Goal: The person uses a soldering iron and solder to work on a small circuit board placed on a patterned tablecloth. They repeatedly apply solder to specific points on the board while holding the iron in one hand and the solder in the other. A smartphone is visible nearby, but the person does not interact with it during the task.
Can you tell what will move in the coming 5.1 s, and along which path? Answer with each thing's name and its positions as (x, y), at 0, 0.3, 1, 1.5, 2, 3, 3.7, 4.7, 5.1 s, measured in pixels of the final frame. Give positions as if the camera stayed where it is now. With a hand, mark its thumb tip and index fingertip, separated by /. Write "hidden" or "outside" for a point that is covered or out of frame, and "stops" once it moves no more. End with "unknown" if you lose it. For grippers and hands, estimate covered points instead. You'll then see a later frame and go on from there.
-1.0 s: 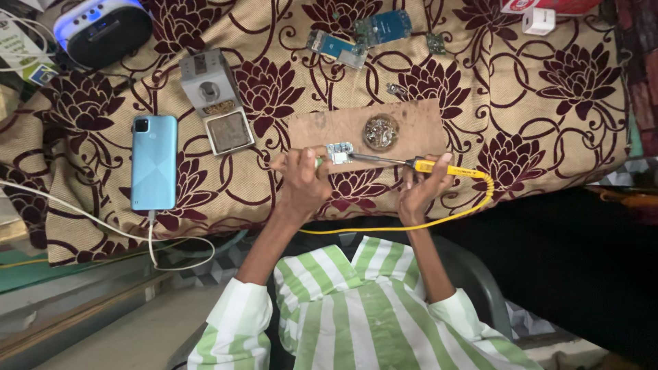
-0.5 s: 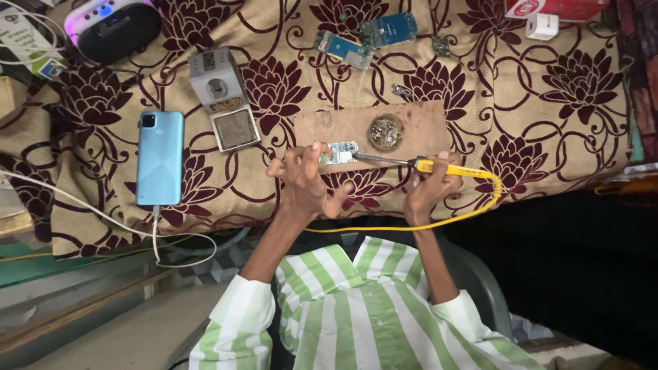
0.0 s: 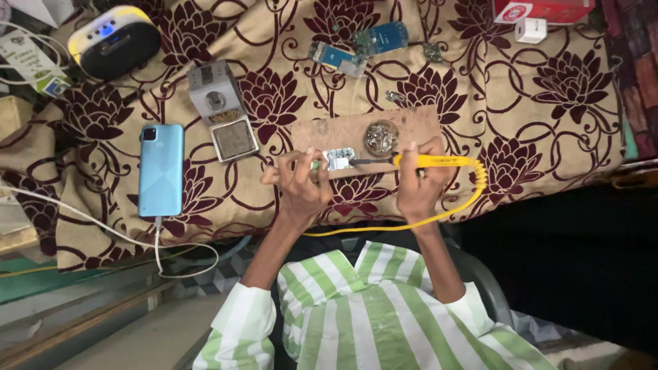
yellow soldering iron: (405, 161) (400, 159) (399, 174) (417, 172) (432, 163) (429, 174) (422, 174) (427, 171) (424, 169)
right hand: (410, 144)/(414, 163) (405, 149)/(399, 156) (393, 165)/(398, 171) (426, 163)/(421, 170) (446, 160)/(437, 164) (451, 173)/(436, 172) (438, 166)/(433, 176) (450, 167)/(431, 171) (445, 164)/(427, 169)

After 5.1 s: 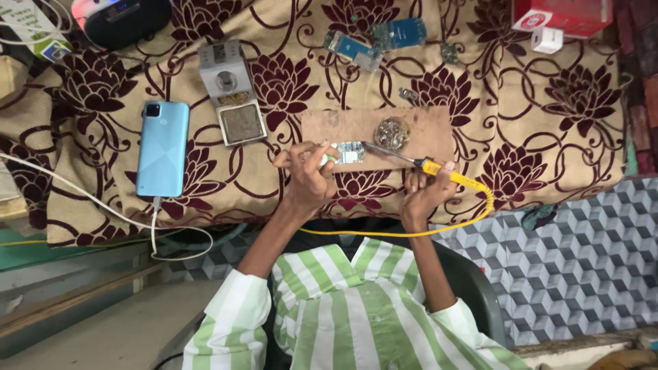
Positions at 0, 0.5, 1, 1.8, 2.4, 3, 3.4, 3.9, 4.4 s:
left hand: (330, 157)/(327, 145) (327, 154)/(326, 143) (330, 156)/(328, 144) (323, 153)/(323, 140) (322, 151)/(319, 140) (323, 149)/(321, 141) (319, 153)/(321, 139) (322, 151)/(320, 138) (326, 157)/(311, 143)
right hand: (453, 164)/(433, 168) (449, 163)/(434, 167) (447, 163)/(434, 167) (446, 161)/(435, 168) (442, 162)/(433, 171) (448, 167)/(431, 169) (445, 165)/(432, 170) (443, 164)/(432, 171) (440, 160)/(428, 167)

